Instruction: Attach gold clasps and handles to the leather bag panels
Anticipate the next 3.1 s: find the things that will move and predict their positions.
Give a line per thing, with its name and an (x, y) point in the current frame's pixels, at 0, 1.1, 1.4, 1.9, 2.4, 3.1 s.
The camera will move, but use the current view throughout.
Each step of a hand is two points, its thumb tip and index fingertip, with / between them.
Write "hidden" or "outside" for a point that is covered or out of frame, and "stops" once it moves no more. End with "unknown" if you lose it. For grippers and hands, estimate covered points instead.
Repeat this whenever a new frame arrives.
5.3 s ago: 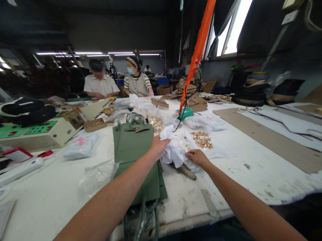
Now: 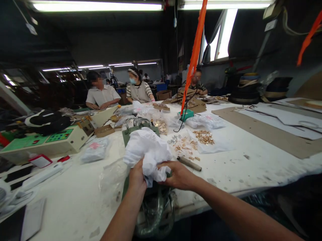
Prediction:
crumpled white tissue paper bundle: (147, 154) (146, 158) (146, 155) (150, 160) (150, 161) (153, 161)
thin white tissue sheet: (176, 123) (178, 127) (159, 143) hidden hidden hidden
small white tissue scrap: hidden hidden hidden hidden (185, 138) (182, 131)
left hand: (147, 155)/(145, 153) (143, 158)/(138, 156) (144, 154)/(145, 154) (147, 160)/(143, 156) (148, 161)/(145, 155) (148, 161)/(146, 156)
right hand: (160, 178)/(155, 175) (181, 119)/(182, 121) (153, 159)/(152, 161) (179, 141)/(178, 139) (187, 133)/(187, 135) (187, 122)/(187, 124)

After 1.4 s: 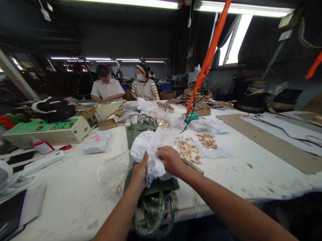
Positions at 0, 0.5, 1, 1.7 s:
crumpled white tissue paper bundle: (150, 153) (154, 158) (154, 159) (156, 160)
small white tissue scrap: hidden hidden (189, 140) (189, 132)
left hand: (148, 151)/(148, 151) (150, 158)/(147, 153) stops
right hand: (157, 157)/(156, 159) (184, 142)/(182, 139) (192, 135)/(191, 136) (194, 124)/(194, 126)

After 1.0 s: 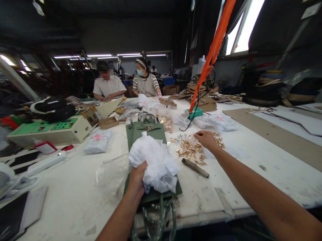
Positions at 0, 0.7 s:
small white tissue scrap: (193, 139) (193, 133)
right hand: (196, 134)/(195, 135) (199, 123)/(199, 125)

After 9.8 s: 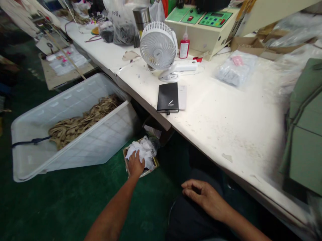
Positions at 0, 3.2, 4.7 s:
stack of green leather bag panels: (307, 127) (291, 128) (277, 131)
left hand: (142, 158)/(138, 151) (318, 128)/(280, 120) (316, 131)/(281, 120)
right hand: (185, 191)/(182, 191) outside outside

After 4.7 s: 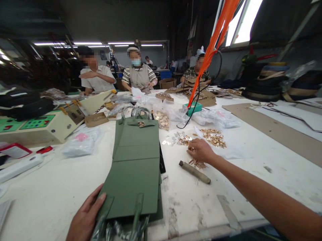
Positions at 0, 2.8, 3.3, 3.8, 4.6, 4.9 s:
stack of green leather bag panels: (136, 171) (147, 156) (147, 156) (147, 156) (141, 164) (142, 164)
pile of gold clasps: (194, 149) hidden hidden (197, 156) stops

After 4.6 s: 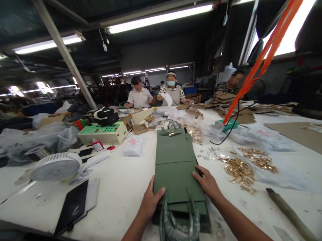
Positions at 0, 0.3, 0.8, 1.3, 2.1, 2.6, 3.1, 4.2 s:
stack of green leather bag panels: (176, 171) (177, 171) (170, 170) (156, 173) (157, 173) (158, 174) (156, 176) (157, 180)
left hand: (162, 187)/(155, 175) (160, 170)/(157, 168) (164, 169)/(165, 166) (155, 142)/(161, 146) (154, 152)/(155, 147) (152, 153)/(154, 150) (152, 151)/(155, 150) (152, 149)/(156, 150)
right hand: (195, 171)/(196, 166) (194, 162)/(200, 160) (179, 149)/(177, 143) (160, 145)/(160, 141) (172, 147)/(167, 142) (168, 147)/(168, 141) (161, 148)/(161, 147) (158, 152)/(155, 150)

